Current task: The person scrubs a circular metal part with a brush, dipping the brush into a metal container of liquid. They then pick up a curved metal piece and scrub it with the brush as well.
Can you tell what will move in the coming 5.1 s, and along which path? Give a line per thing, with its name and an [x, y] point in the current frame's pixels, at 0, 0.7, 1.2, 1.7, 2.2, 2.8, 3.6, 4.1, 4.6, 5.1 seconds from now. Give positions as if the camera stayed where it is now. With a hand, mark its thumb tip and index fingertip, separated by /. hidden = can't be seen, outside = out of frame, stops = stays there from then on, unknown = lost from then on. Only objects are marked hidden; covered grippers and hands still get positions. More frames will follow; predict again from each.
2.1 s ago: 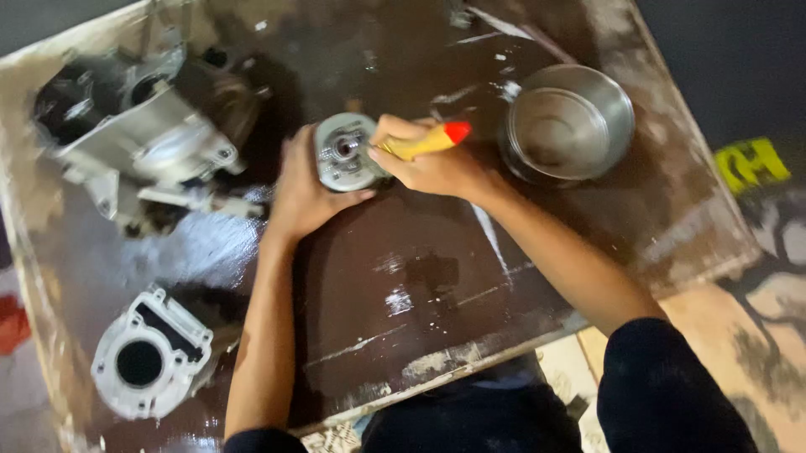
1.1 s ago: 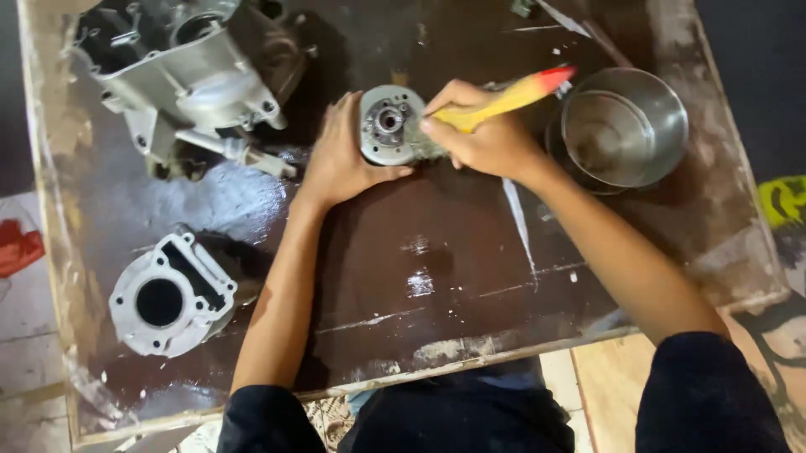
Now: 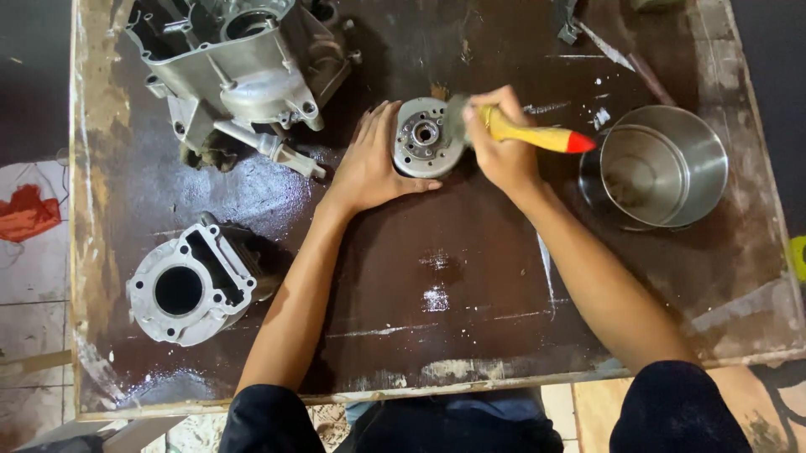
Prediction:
yellow brush with red tip: [519, 132] [500, 169] [482, 182] [431, 119] [436, 138] [516, 141] [505, 156] [507, 148] stops
right hand: [468, 110]/[474, 109] [447, 159]/[453, 153] [427, 177]/[429, 168] [391, 145]/[398, 135] [394, 151]/[400, 137] [464, 124]/[468, 123] [451, 140]/[460, 136] [458, 128]/[463, 130] [457, 125]/[464, 126] [461, 121]/[465, 120]

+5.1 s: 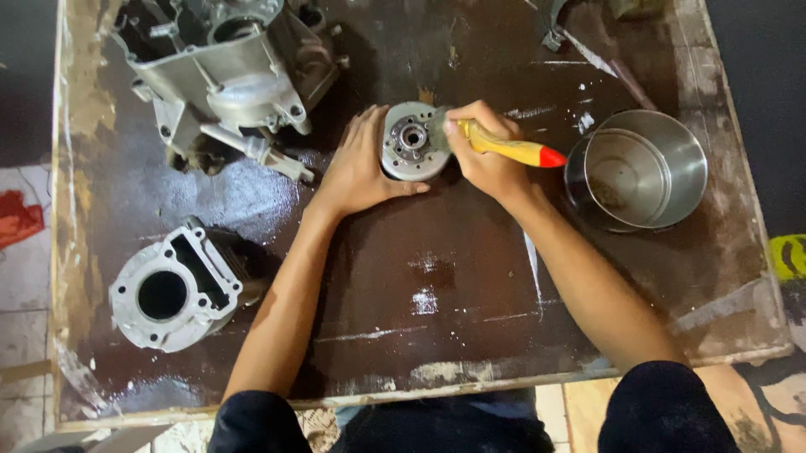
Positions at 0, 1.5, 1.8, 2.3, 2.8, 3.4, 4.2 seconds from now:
yellow brush with red tip: [496, 145] [449, 153] [476, 165] [486, 166] [481, 171] [513, 118] [492, 157]
right hand: [450, 123]/[454, 121] [404, 146]/[407, 145] [423, 166]/[427, 160] [431, 165]/[430, 161] [428, 163]/[428, 157] [459, 106]/[470, 107] [435, 149]/[441, 149]

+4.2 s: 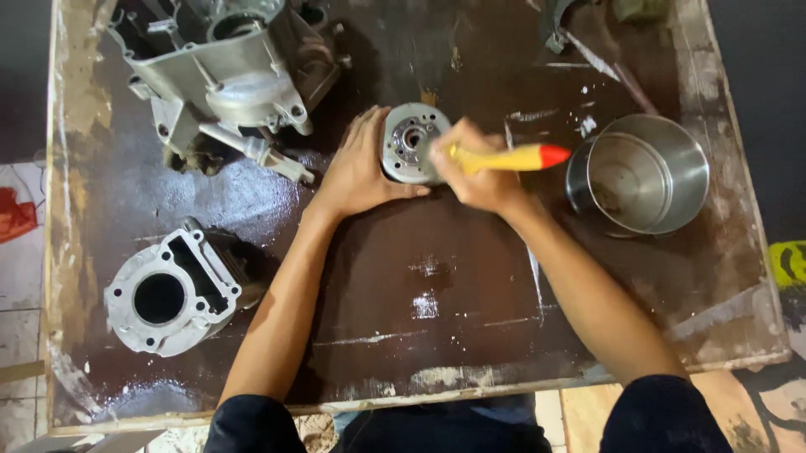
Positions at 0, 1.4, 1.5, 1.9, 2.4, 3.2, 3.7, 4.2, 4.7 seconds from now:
yellow brush with red tip: [494, 160] [466, 132] [435, 147] [433, 109] [455, 108] [491, 168] [497, 160] [499, 161] [491, 161]
right hand: [437, 151]/[442, 151] [411, 133]/[416, 123] [392, 161]/[393, 146] [391, 109]/[401, 108] [410, 101]/[418, 100] [439, 144]/[446, 143] [443, 135]/[451, 130] [448, 140]/[454, 137] [437, 151]/[452, 141]

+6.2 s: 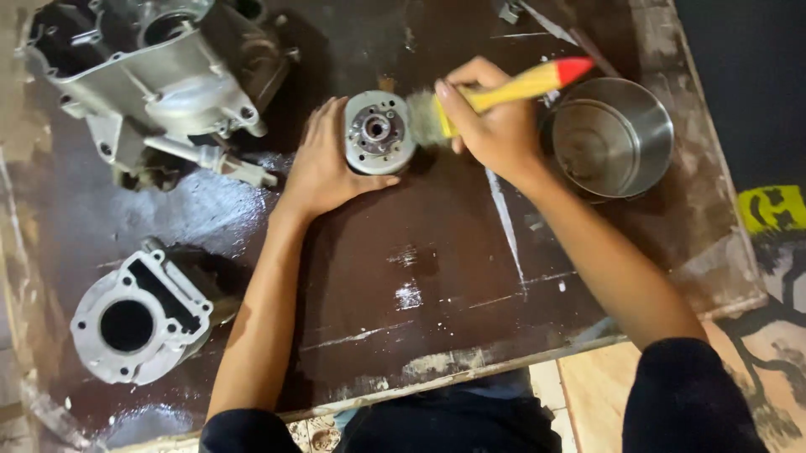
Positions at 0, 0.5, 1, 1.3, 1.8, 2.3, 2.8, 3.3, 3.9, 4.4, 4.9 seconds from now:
yellow brush with red tip: [497, 97] [471, 125] [479, 116] [469, 129] [463, 142] [397, 127] [394, 115] [450, 141] [479, 115] [468, 133] [443, 98]
right hand: [441, 92]/[448, 94] [426, 113]/[435, 106] [437, 92]/[449, 93] [425, 103]/[437, 105] [413, 119]/[426, 121] [345, 127]/[358, 124] [347, 126]/[363, 122] [401, 139]/[410, 138] [439, 87]/[450, 92] [423, 109]/[434, 117] [393, 86]/[405, 93]

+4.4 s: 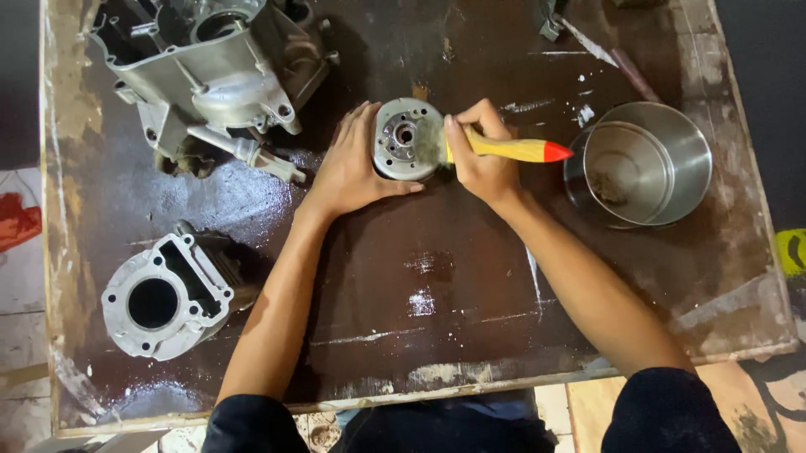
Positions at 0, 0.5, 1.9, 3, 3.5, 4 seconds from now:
round silver metal flywheel: [408, 138] [406, 140] [407, 136] [403, 123] [393, 131] [411, 141]
yellow brush with red tip: [494, 147] [472, 111] [491, 151] [515, 138] [470, 162] [467, 156]
left hand: [416, 191]/[371, 100] [416, 191]/[370, 100] [418, 183]/[394, 126] [410, 132]/[393, 122] [372, 106]/[370, 90] [385, 118]/[386, 103]
right hand: [450, 121]/[461, 129] [423, 97]/[434, 104] [443, 133]/[453, 138] [483, 102]/[486, 97] [428, 135]/[437, 134] [430, 138]/[436, 142]

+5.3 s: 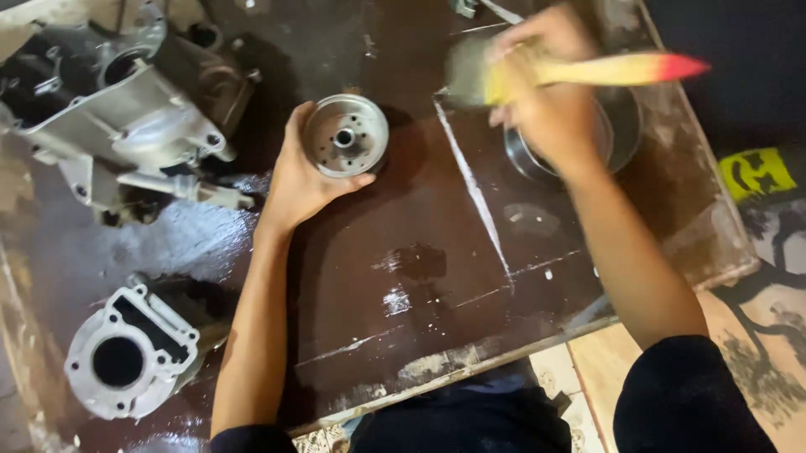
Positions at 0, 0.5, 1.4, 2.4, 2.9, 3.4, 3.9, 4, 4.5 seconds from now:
round silver metal flywheel: [345, 136] [339, 141] [349, 128] [350, 130] [354, 129] [355, 126] [352, 123] stops
yellow brush with red tip: [573, 73] [365, 130] [447, 118] [446, 192] [452, 175] [451, 166] [440, 172] [433, 195] [441, 181]
left hand: [369, 182]/[309, 101] [368, 181]/[303, 101] [372, 161]/[309, 99] [368, 165]/[310, 100] [374, 172]/[317, 111] [376, 174]/[322, 119] [326, 130]/[324, 136] [324, 130]/[322, 136] [310, 124]/[327, 142]
right hand: [499, 51]/[508, 47] [316, 112]/[324, 111] [391, 110]/[395, 108] [406, 154]/[411, 152] [407, 145]/[413, 140] [401, 144]/[408, 140] [386, 156]/[393, 158] [386, 161]/[390, 161] [397, 132]/[404, 135]

